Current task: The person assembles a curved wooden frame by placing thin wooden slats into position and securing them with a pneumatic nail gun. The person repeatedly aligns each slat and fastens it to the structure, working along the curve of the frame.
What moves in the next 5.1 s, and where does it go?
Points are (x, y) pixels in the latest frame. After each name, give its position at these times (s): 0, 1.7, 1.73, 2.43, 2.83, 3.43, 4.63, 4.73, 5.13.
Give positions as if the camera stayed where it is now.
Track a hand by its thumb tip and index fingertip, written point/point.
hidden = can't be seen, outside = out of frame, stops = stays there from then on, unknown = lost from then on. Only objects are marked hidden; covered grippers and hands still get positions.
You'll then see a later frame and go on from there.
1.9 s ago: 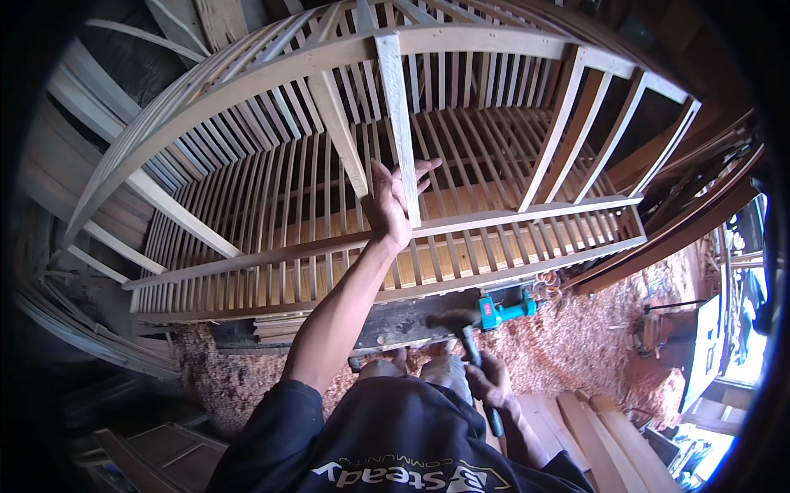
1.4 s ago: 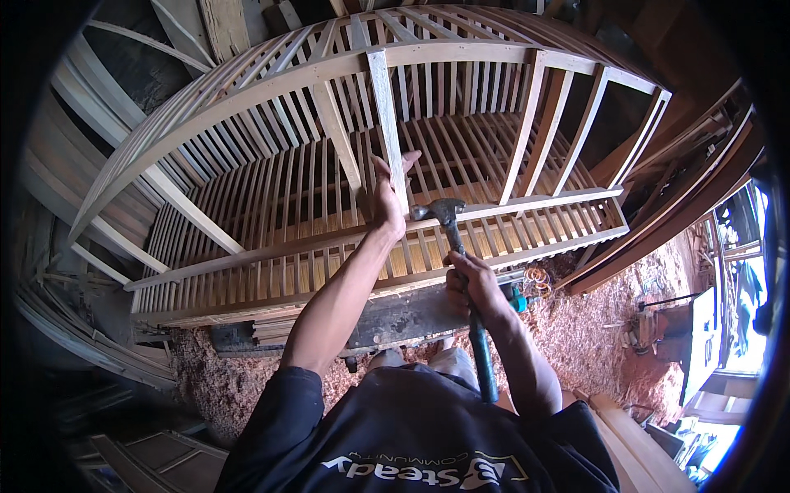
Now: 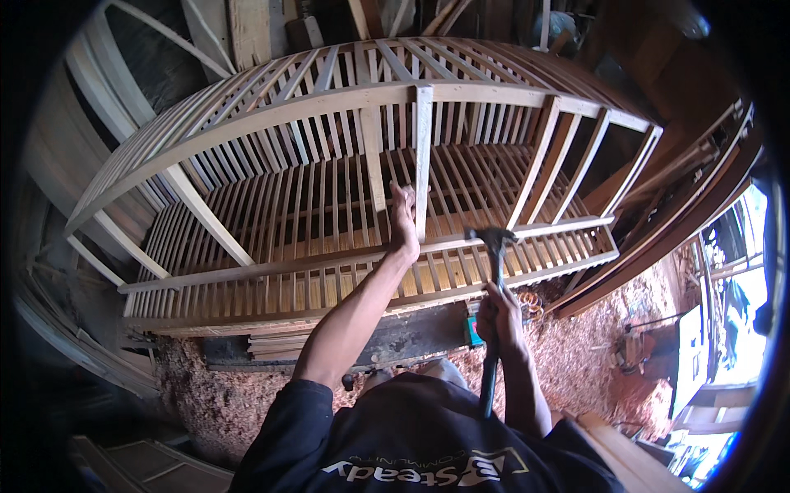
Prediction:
claw hammer with teal handle: (496, 302) (415, 338) stops
teal pneumatic nail gun: (474, 330) (483, 330) (482, 330) (507, 348) (516, 381) (432, 394) (439, 434) (436, 433) (432, 424)
left hand: (399, 191)/(417, 192) (382, 383)/(383, 384) (381, 386)/(382, 387) (383, 366)/(381, 366) (376, 372)/(377, 373) (322, 385)/(325, 386) (300, 338)/(289, 348) (300, 341)/(289, 349) (294, 351)/(295, 359)
right hand: (490, 285)/(488, 295) (491, 338)/(488, 323) (490, 337)/(487, 323) (512, 362)/(518, 343) (520, 390)/(521, 386) (428, 409)/(449, 393) (433, 448)/(449, 446) (429, 447)/(445, 444) (427, 440)/(443, 431)

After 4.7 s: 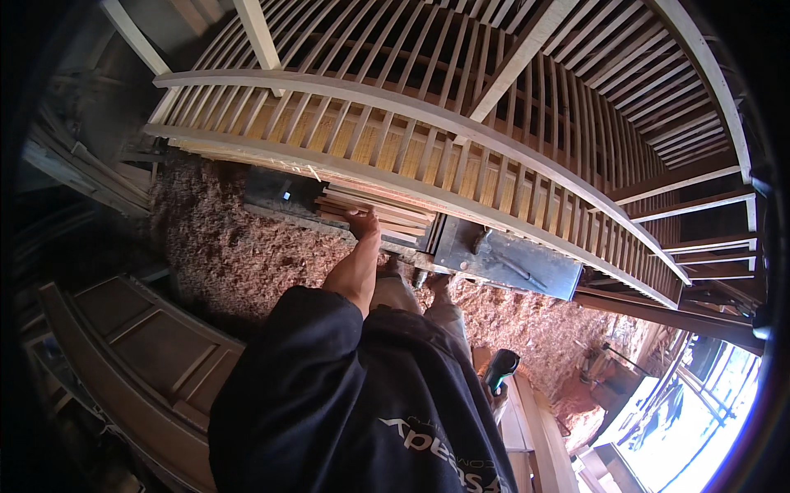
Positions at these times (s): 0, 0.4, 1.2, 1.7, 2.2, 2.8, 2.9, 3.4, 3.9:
teal pneumatic nail gun: (500, 372) (504, 363) (510, 342) (512, 331) (527, 338) (531, 336) (531, 336) (543, 354) (553, 358)
thin tan wooden slat: hidden hidden (405, 242) (683, 152) (642, 124) (627, 104) stops
left hand: (372, 206)/(354, 210) (361, 216)/(355, 225) (394, 228)/(380, 220) (707, 160)/(691, 122) (650, 135)/(640, 112) (595, 174)/(580, 142) (593, 174)/(576, 141) (596, 175)/(570, 128) (596, 175)/(574, 134)
right hand: (484, 382)/(492, 382) (488, 375)/(499, 370) (496, 357)/(511, 350) (496, 350)/(515, 338) (513, 356)/(524, 346) (516, 355)/(529, 343) (516, 355)/(529, 343) (528, 369)/(537, 358) (538, 370)/(543, 366)

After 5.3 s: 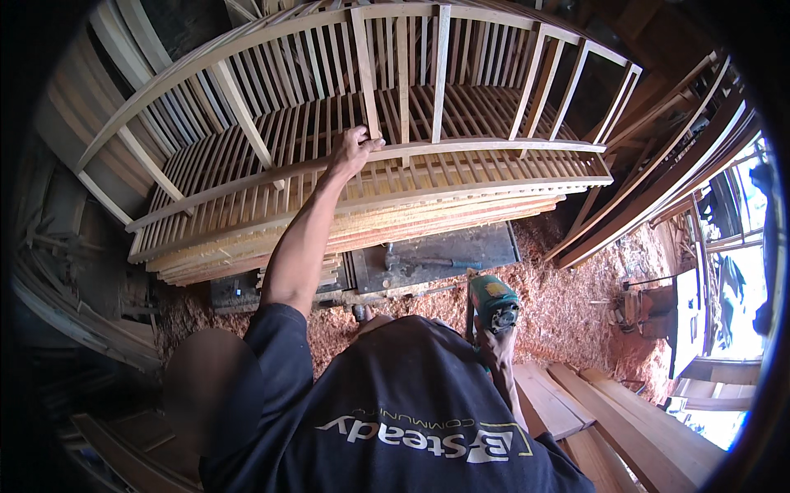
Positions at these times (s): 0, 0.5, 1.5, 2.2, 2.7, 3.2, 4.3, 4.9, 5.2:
teal pneumatic nail gun: (492, 308) (491, 302) (416, 84) (411, 49) (421, 58) (427, 79) (414, 54) (403, 62) (406, 62)
thin tan wooden slat: (367, 76) (370, 74) (388, 81) (392, 89) (389, 81) (382, 81) (384, 83) (386, 90) (387, 90)
left hand: (385, 140)/(362, 128) (386, 139)/(366, 129) (392, 144)/(379, 140) (392, 141)/(379, 134) (391, 141)/(378, 133) (385, 149)/(379, 141) stops
right hand: (479, 319)/(486, 321) (476, 309)/(482, 305) (405, 115)/(418, 107) (397, 79)/(413, 75) (405, 86)/(422, 84) (415, 109)/(429, 106) (406, 94)/(418, 83) (395, 98)/(409, 74) (401, 98)/(412, 78)

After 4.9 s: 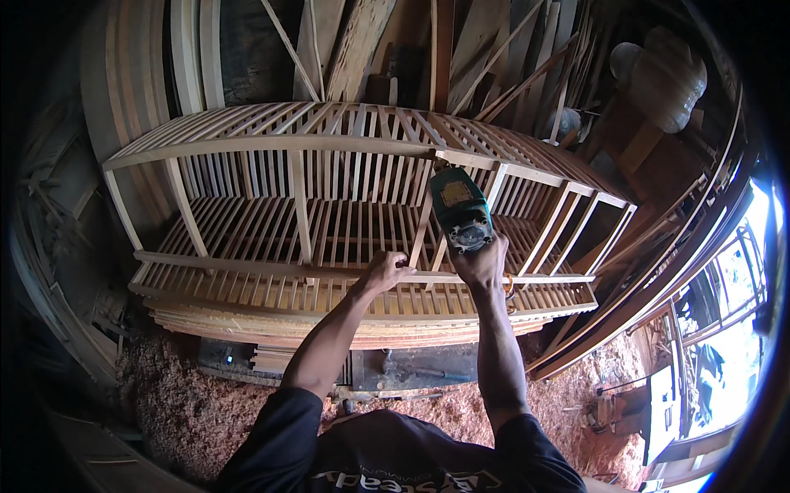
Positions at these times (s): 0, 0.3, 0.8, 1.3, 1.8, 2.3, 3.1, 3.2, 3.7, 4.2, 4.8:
teal pneumatic nail gun: (460, 210) (462, 208) (489, 248) (486, 412) (495, 423) (508, 367) (468, 284) (465, 282) stops
thin tan wooden slat: (423, 216) (424, 215) (423, 209) (409, 205) (395, 196) (397, 199) (389, 214) (386, 214) (369, 217) (358, 217) (367, 218)
left hand: (418, 270)/(405, 263) (416, 271)/(404, 264) (416, 270)/(405, 267) (409, 262)/(399, 267) (410, 265)/(390, 265) (412, 265)/(390, 259) (405, 271)/(400, 274) (403, 272)/(399, 274) (404, 270)/(404, 270) (389, 272)/(388, 262) (398, 267)/(401, 266)
right hand: (448, 240)/(463, 220) (452, 240)/(463, 223) (471, 277)/(477, 263) (477, 415)/(480, 420) (487, 427)/(491, 427) (502, 374)/(504, 374) (467, 291)/(463, 293) (463, 289)/(460, 291) stops

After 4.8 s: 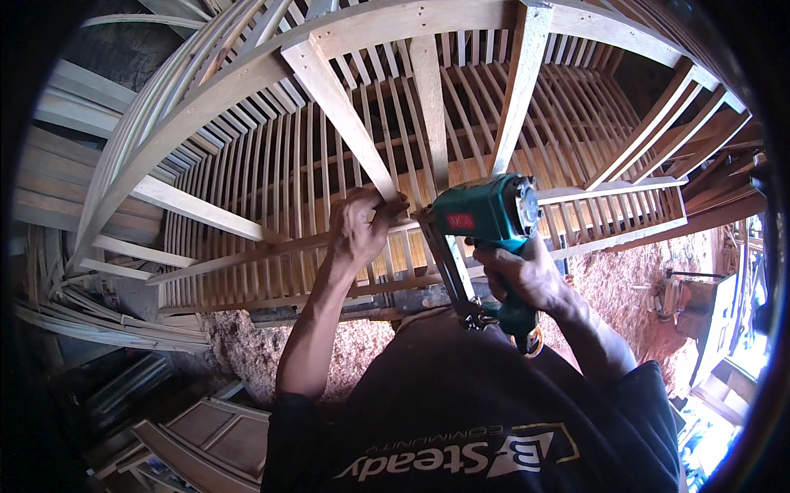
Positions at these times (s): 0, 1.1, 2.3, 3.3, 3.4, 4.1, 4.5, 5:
teal pneumatic nail gun: (488, 230) (564, 330) (558, 361) (362, 187) (365, 187) (355, 198) (328, 199) (499, 413)
thin tan wooden slat: (346, 120) (373, 135) (367, 160) stops
left hand: (391, 205)/(396, 201) (414, 204)/(407, 203) (360, 294)/(361, 283) (374, 351)/(378, 350) (374, 351)/(378, 350) (374, 352)/(378, 352) (368, 348)/(373, 346) (337, 282)/(330, 262)
right hand: (484, 255)/(483, 246) (551, 342)/(558, 341) (547, 375)/(555, 372) (357, 201)/(380, 190) (358, 199)/(382, 189) (354, 207)/(370, 198) (330, 224)/(360, 223) (483, 423)/(499, 418)

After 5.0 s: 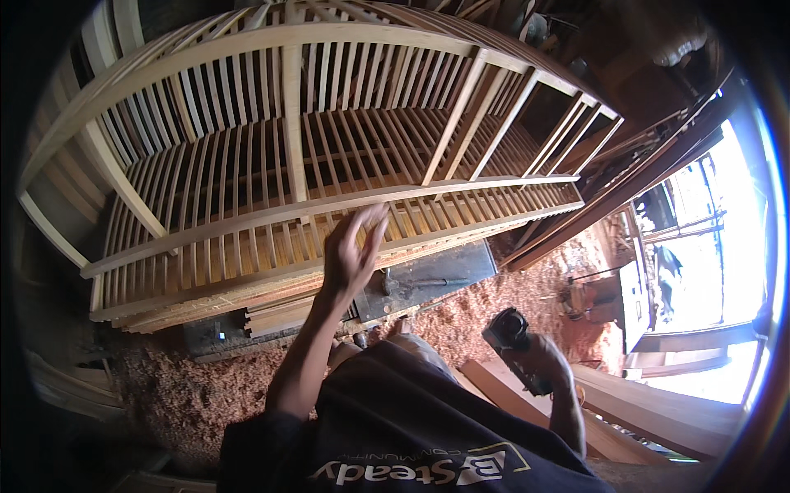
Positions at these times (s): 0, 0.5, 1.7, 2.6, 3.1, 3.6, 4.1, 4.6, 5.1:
teal pneumatic nail gun: (513, 343) (519, 329) (505, 323) (520, 293) (527, 297) (589, 213) (543, 133) (545, 137) (544, 273)
left hand: (383, 225)/(377, 207) (407, 173)/(385, 181) (477, 152)/(450, 146) (480, 135)/(468, 131) (470, 125)/(463, 134) (486, 128)/(468, 130) (490, 134)/(478, 137) (492, 133)/(483, 130) (504, 92)/(505, 101)
right hand: (507, 354)/(513, 351) (516, 334)/(517, 333) (502, 329)/(506, 326) (521, 304)/(521, 297) (528, 303)/(528, 299) (568, 243)/(567, 232) (534, 164)/(547, 136) (534, 168)/(548, 146) (537, 288)/(539, 282)

